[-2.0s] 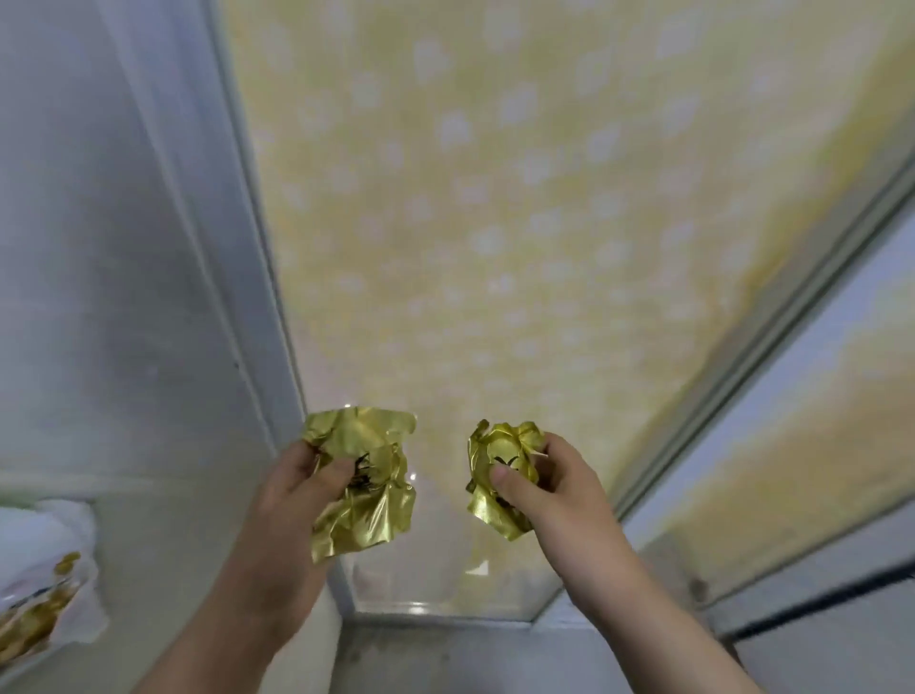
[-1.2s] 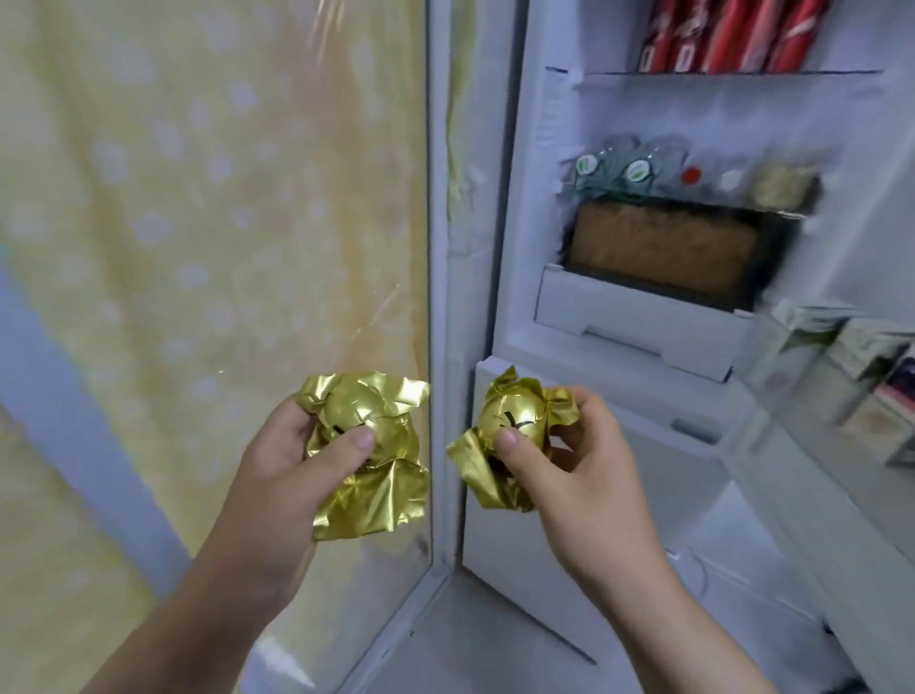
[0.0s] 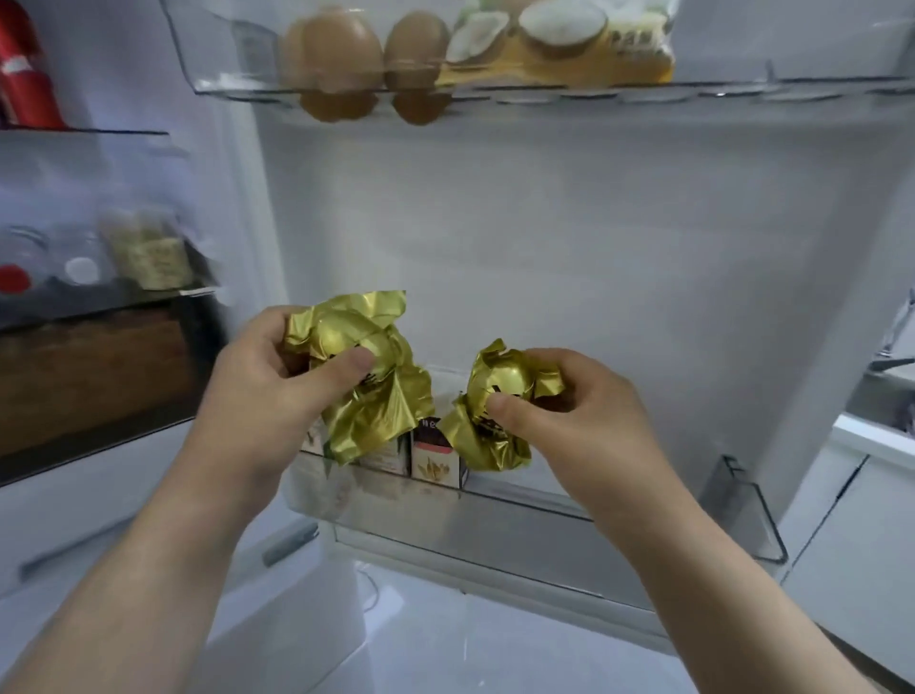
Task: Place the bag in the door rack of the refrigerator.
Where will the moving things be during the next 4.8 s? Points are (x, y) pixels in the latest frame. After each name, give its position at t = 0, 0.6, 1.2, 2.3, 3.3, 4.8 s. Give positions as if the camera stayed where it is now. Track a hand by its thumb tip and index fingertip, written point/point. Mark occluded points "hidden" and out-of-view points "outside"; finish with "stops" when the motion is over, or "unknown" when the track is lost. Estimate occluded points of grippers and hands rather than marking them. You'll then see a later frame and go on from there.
gold foil packet: (496, 406) (416, 473) (404, 481) stops
gold foil packet: (362, 372) (426, 410) (437, 406) (539, 417) (550, 494) hidden
left hand: (384, 363)/(349, 327) (393, 357)/(369, 352) (384, 347)/(378, 342) (438, 378)/(456, 325) (437, 383)/(448, 381) unknown
right hand: (487, 397)/(502, 370) (424, 479)/(448, 445) (420, 468)/(442, 485) (482, 381)/(498, 331) (499, 460)/(518, 416) unknown

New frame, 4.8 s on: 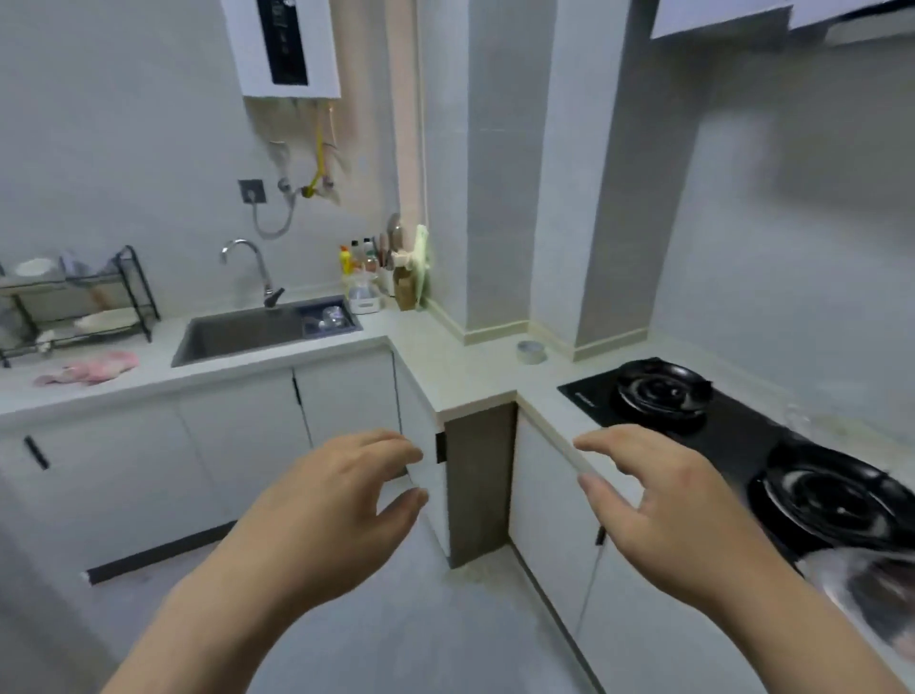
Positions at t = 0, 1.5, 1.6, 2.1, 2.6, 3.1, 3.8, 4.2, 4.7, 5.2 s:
gold foil packet: hidden outside outside outside outside outside outside (876, 420) (665, 353) (581, 451)
left hand: (440, 472)/(448, 427) outside outside outside outside outside outside (865, 457)/(863, 432) (678, 379)/(652, 359) (601, 499)/(558, 468)
right hand: (581, 477)/(564, 445) outside outside outside outside outside outside (873, 455)/(874, 436) (662, 380)/(652, 359) (580, 472)/(556, 446)

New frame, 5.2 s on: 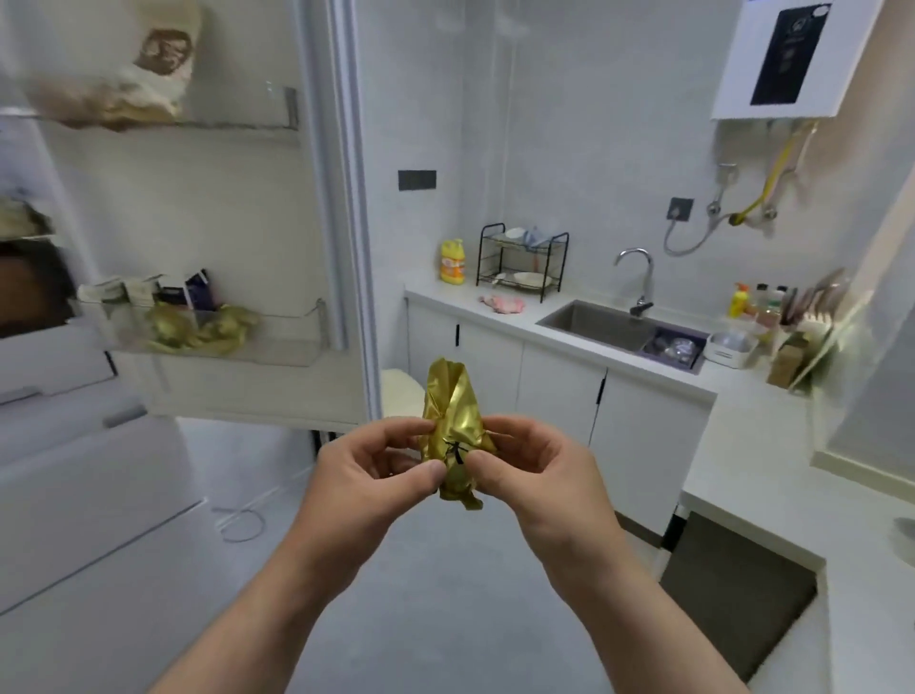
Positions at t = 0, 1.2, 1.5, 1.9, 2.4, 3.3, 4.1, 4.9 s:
gold foil packet: (456, 431) (159, 279) (183, 255) (203, 299) (190, 316) (192, 318) hidden hidden
left hand: (443, 474)/(444, 432) (159, 308)/(149, 277) (174, 281)/(171, 255) (157, 292)/(174, 281) (156, 292)/(173, 281) (155, 290)/(174, 279) (350, 391)/(377, 362) outside
right hand: (468, 460)/(471, 429) (179, 291)/(178, 278) (180, 266)/(180, 265) (193, 298)/(213, 301) (186, 329)/(205, 312) (210, 297)/(224, 294) (424, 414)/(438, 385) outside

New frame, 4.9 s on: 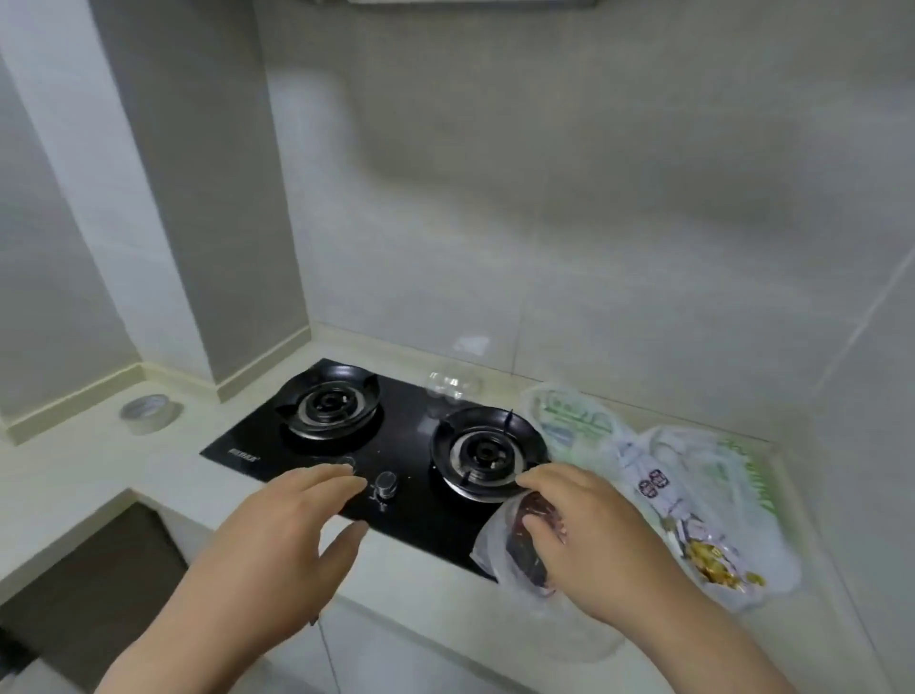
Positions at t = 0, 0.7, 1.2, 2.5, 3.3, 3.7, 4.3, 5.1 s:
pair of white sachets with red logo: (658, 479) (658, 479) (658, 479) (659, 478) (686, 471) (679, 472) (708, 467) (549, 460)
pair of white sachets with red logo: (645, 488) (645, 488) (645, 488) (645, 488) (645, 488) (641, 478) (638, 452) (486, 483)
left hand: (371, 516)/(376, 465) (631, 531)/(642, 515) (662, 546)/(652, 503) (638, 578)/(622, 516) (652, 477)/(643, 465) (652, 460)/(641, 472) (645, 420)/(652, 429) (490, 426)/(495, 468)
right hand: (527, 507)/(507, 467) (728, 548)/(725, 518) (762, 553)/(755, 530) (648, 494)/(665, 481) (681, 462)/(679, 467) (672, 461)/(667, 466) (707, 465)/(698, 459) (543, 427)/(529, 442)

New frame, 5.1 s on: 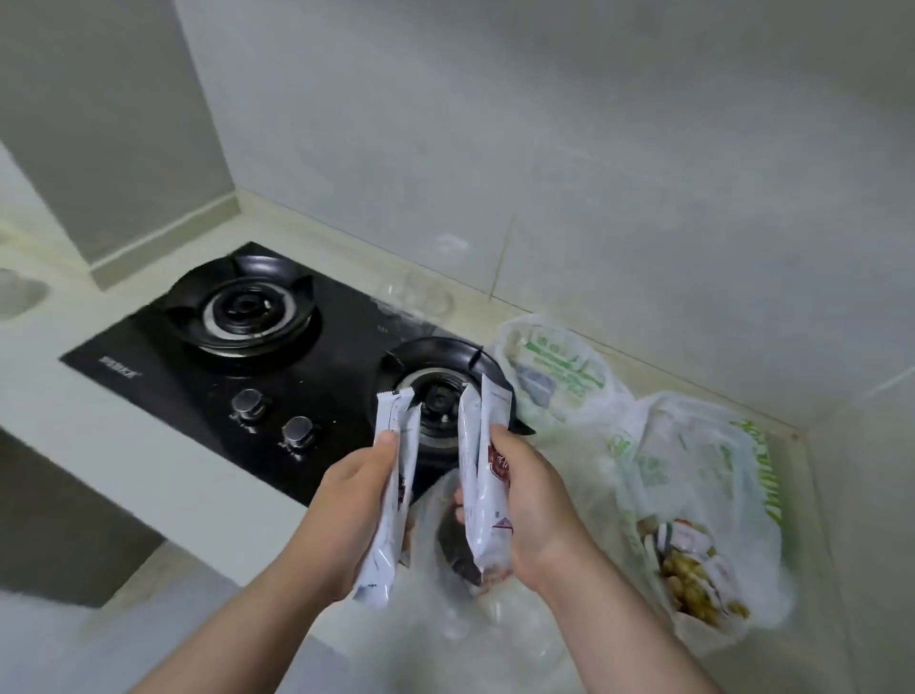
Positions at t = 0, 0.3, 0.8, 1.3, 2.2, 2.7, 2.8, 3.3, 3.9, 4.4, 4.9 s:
pair of white sachets with red logo: (486, 472) (351, 515) outside hidden hidden hidden hidden hidden hidden hidden hidden
pair of white sachets with red logo: (389, 492) (226, 566) outside hidden hidden hidden hidden hidden hidden hidden hidden
left hand: (395, 422)/(398, 485) (194, 498)/(239, 547) outside unknown
right hand: (483, 425)/(461, 441) (350, 436)/(328, 450) outside unknown

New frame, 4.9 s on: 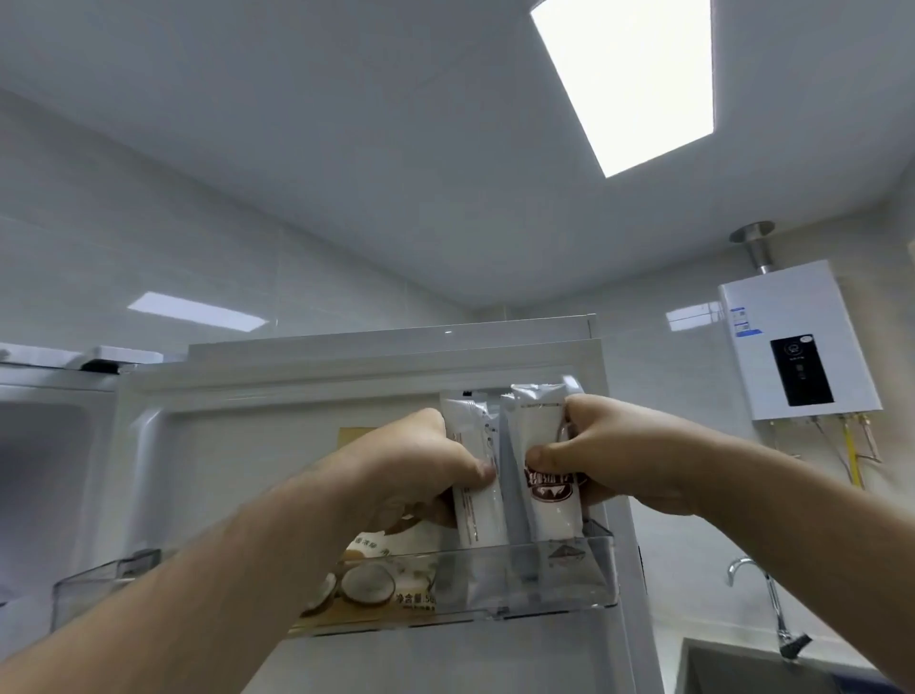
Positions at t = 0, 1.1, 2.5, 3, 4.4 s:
pair of white sachets with red logo: (552, 484) (545, 501) (531, 502) (531, 502) hidden
pair of white sachets with red logo: (478, 494) (493, 510) (473, 494) (473, 494) hidden
left hand: (497, 470)/(487, 463) (515, 475)/(489, 426) (543, 538)/(531, 437) outside/(813, 655) unknown
right hand: (520, 457)/(527, 442) (519, 466)/(584, 506) (563, 496)/(566, 448) outside unknown

